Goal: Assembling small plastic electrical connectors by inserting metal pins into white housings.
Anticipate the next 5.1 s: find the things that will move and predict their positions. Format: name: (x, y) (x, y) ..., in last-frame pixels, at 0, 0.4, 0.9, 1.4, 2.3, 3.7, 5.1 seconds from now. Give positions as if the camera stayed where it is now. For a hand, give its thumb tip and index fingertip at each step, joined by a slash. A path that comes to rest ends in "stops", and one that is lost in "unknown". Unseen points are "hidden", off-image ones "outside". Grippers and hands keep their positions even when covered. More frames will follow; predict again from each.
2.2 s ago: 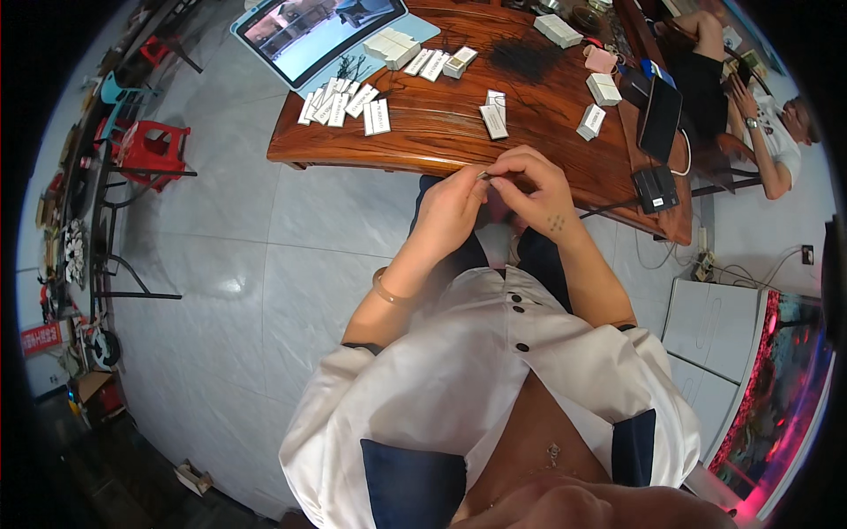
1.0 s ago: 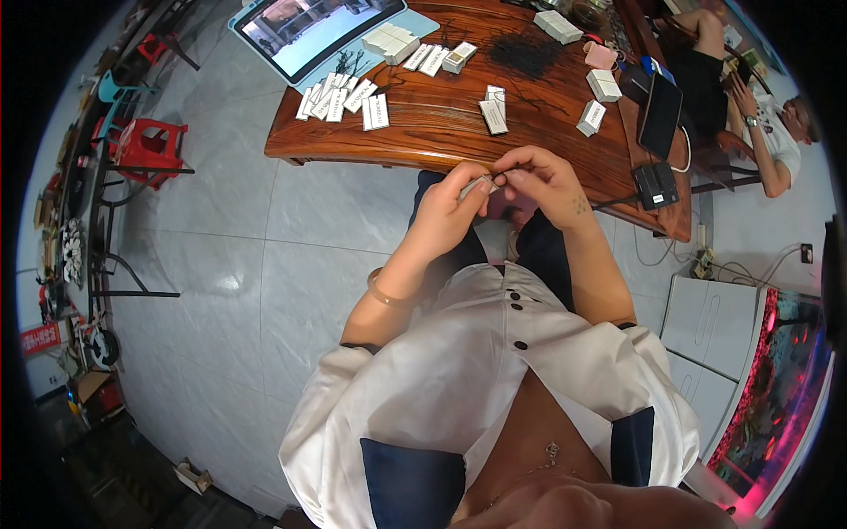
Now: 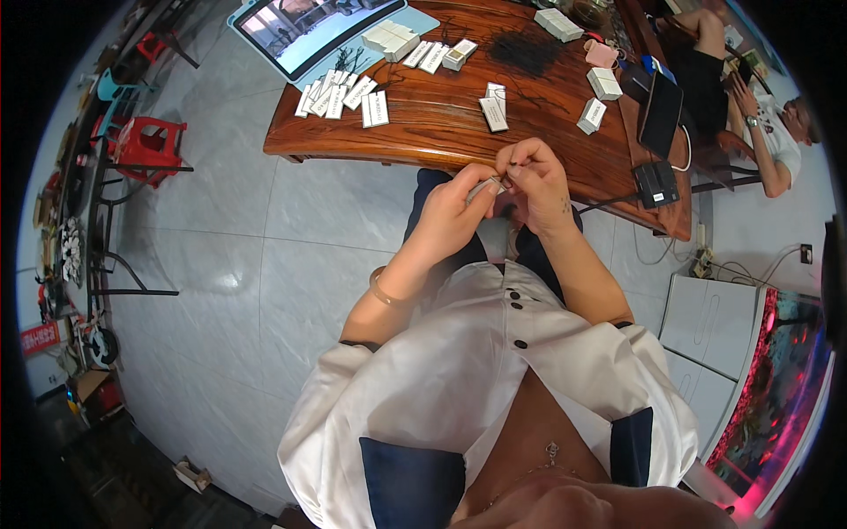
black tag string: (504, 176) (514, 154) (517, 154) (511, 154) (507, 178) (503, 194) (516, 180)
right hand: (511, 166)/(514, 157) (554, 132)/(545, 123) (549, 129)/(530, 123) (500, 167)/(490, 165) (516, 179)/(513, 170) (503, 205)/(509, 188) (533, 172)/(529, 164)

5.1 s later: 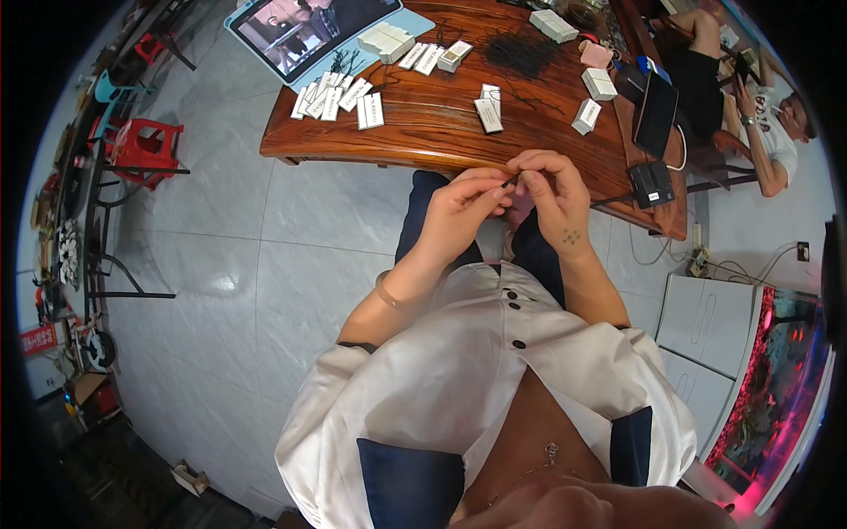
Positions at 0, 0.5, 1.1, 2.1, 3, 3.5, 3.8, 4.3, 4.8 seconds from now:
white paper hang tag: hidden hidden hidden (485, 208) (443, 165) (420, 143) (388, 111) stops
black tag string: (511, 181) (511, 186) (509, 187) (504, 170) (501, 207) (459, 154) (434, 125) (396, 85) (396, 85)
small stack of white tags: (488, 116) (488, 116) (488, 116) (488, 116) (488, 116) (488, 116) (488, 116) (487, 115) (464, 163)
left hand: (497, 191)/(506, 185) (499, 198)/(506, 186) (495, 196)/(499, 188) (483, 185)/(494, 189) (484, 217)/(477, 220) (423, 136)/(421, 125) (395, 107)/(387, 91) (448, 157)/(447, 145) (451, 149)/(465, 142)
right hand: (528, 173)/(523, 165) (530, 177)/(523, 169) (533, 161)/(527, 155) (495, 187)/(487, 179) (521, 198)/(518, 195) (503, 164)/(499, 153) (517, 149)/(518, 133) (493, 131)/(479, 93) (469, 184)/(454, 134)

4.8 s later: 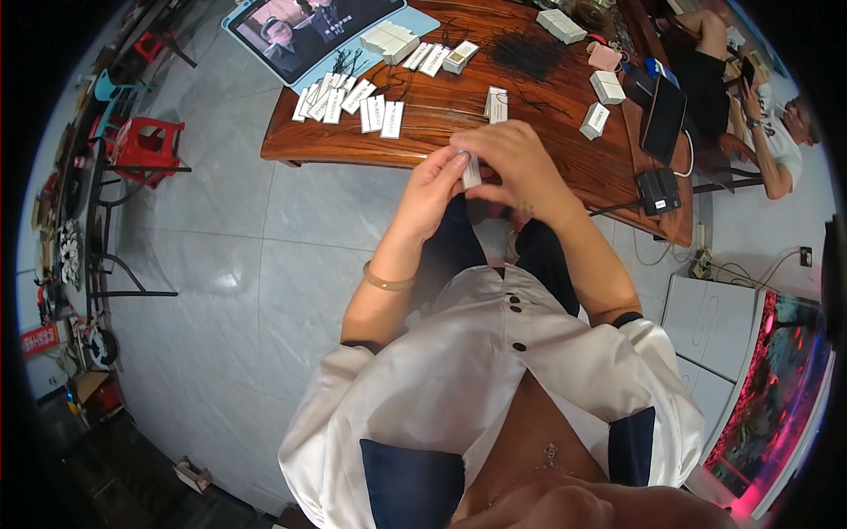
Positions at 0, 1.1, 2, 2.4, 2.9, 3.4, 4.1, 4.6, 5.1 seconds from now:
small stack of white tags: (471, 169) (499, 110) stops
small stack of cream tags: hidden (592, 117) (493, 184) (494, 187) (553, 145) (559, 146) stops
white paper hang tag: hidden (467, 186) (466, 180) (473, 184) (467, 180) (487, 186) (479, 189) stops
left hand: (458, 153)/(472, 146) (469, 173)/(476, 175) (491, 182)/(485, 164) (482, 187)/(496, 172) (474, 178)/(474, 173) (493, 191)/(488, 184) (493, 193)/(496, 180) (487, 178)/(498, 176) (475, 173)/(491, 177)
right hand: (476, 189)/(461, 140) (590, 131)/(599, 99) (494, 210)/(491, 159) (492, 219)/(500, 158) (543, 162)/(555, 127) (511, 185)/(506, 171) (493, 207)/(496, 176) (484, 211)/(484, 167) (482, 210)/(485, 161)

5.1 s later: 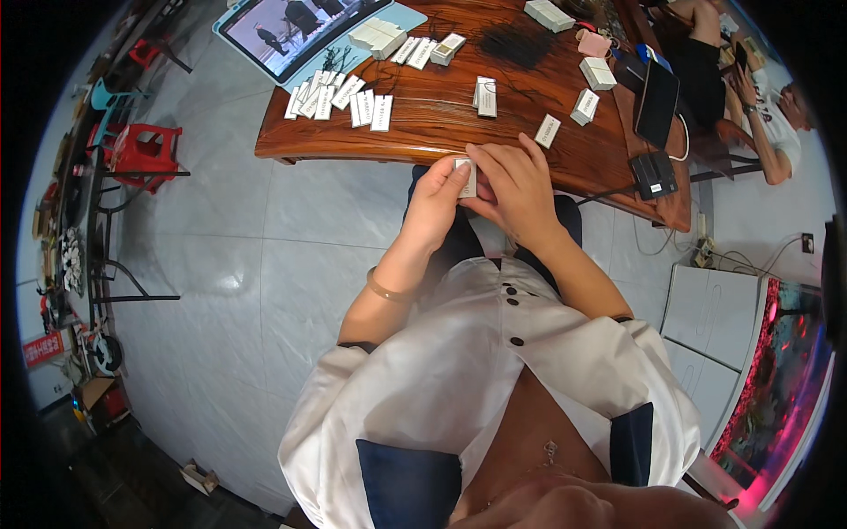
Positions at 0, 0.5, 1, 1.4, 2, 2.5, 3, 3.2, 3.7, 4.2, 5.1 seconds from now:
white paper hang tag: (466, 177) (466, 178) (445, 172) (444, 173) (435, 169) (418, 159) (418, 166) (420, 167) (416, 168) (430, 170) (453, 164)
black tag string: (521, 93) (521, 93) (521, 93) (521, 88) (529, 84) (473, 154) (475, 171) (474, 173) (479, 172) (467, 174) (457, 168)
left hand: (465, 163)/(481, 166) (466, 166)/(483, 170) (449, 164)/(460, 166) (451, 166)/(460, 167) (453, 164)/(451, 164) (451, 158)/(432, 147) (459, 173)/(437, 157) (454, 171)/(434, 159) (453, 173)/(434, 160) (462, 172)/(447, 163) (455, 170)/(457, 161)
right hand: (473, 199)/(473, 149) (471, 201)/(473, 152) (538, 99)/(540, 95) (535, 90)/(534, 91) (537, 86)/(540, 81) (500, 161)/(499, 148) (505, 175)/(504, 163) (507, 181)/(505, 169) (513, 185)/(506, 165) (476, 184)/(478, 167) (460, 174)/(473, 171)

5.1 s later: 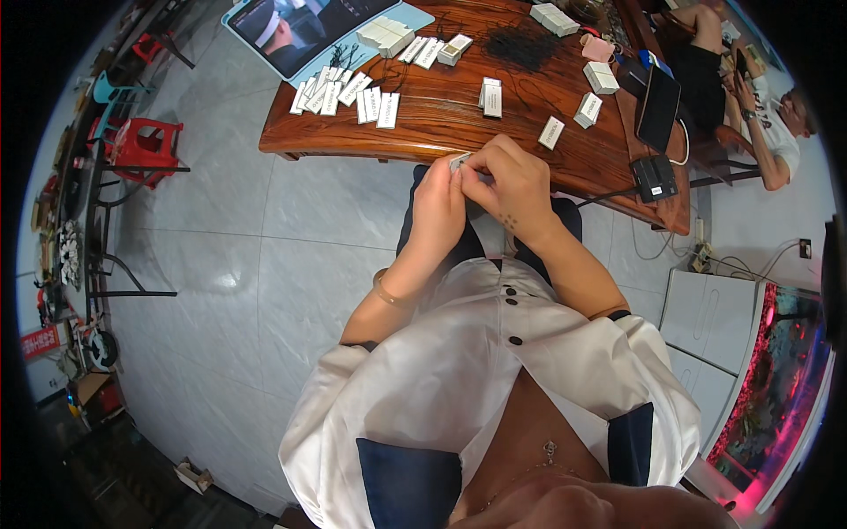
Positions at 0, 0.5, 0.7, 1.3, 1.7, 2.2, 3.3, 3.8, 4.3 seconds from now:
white paper hang tag: (458, 163) (454, 157) (455, 157) (460, 156) (462, 159) (465, 166) (472, 179) (466, 181) (473, 181)
black tag string: (463, 165) (464, 164) (463, 163) (464, 157) (464, 156) (469, 163) (489, 160) (484, 175) (502, 159)
left hand: (460, 169)/(462, 160) (455, 168)/(454, 151) (454, 166)/(453, 149) (457, 166)/(456, 150) (458, 166)/(459, 153) (461, 170)/(461, 165) (472, 176)/(485, 175) (473, 175)/(477, 169) (483, 178)/(481, 171)
right hand: (465, 172)/(478, 169) (466, 172)/(469, 163) (467, 170)/(469, 161) (466, 166)/(471, 163) (469, 167)/(474, 165) (486, 158)/(487, 151) (495, 164)/(485, 159) (488, 177)/(484, 162) (508, 148)/(503, 146)

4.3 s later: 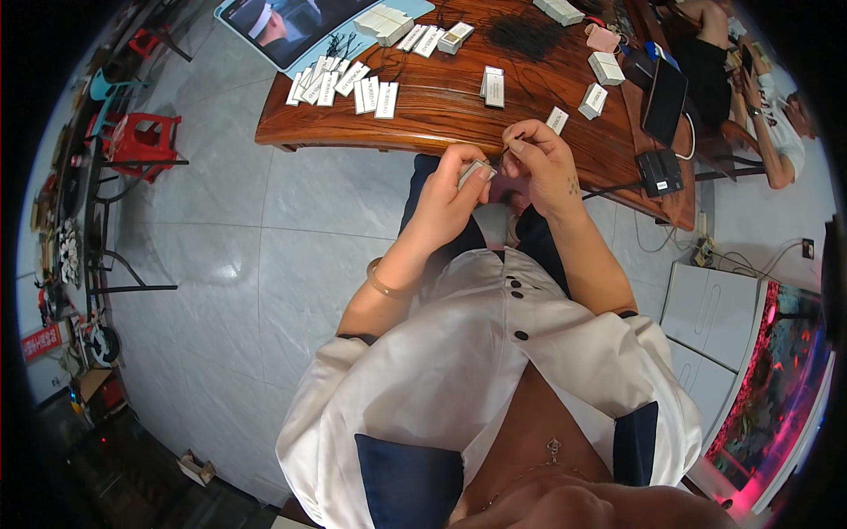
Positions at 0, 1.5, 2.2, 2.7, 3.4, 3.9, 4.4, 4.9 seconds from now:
white paper hang tag: (475, 172) (473, 174) hidden hidden (496, 208) hidden hidden hidden
black tag string: (506, 149) (517, 163) (489, 168) (499, 165) (496, 191) (495, 182) (491, 173) (495, 173)
left hand: (485, 169)/(484, 161) (486, 181)/(482, 174) (480, 179)/(481, 163) (478, 176)/(484, 172) (492, 186)/(499, 184) (487, 178)/(494, 172) (478, 166)/(487, 164) (480, 166)/(488, 161)
right hand: (511, 139)/(507, 136) (493, 170)/(482, 160) (500, 177)/(500, 168) (507, 177)/(510, 163) (505, 195)/(508, 177) (497, 195)/(503, 178) (499, 182)/(510, 169) (502, 179)/(507, 170)

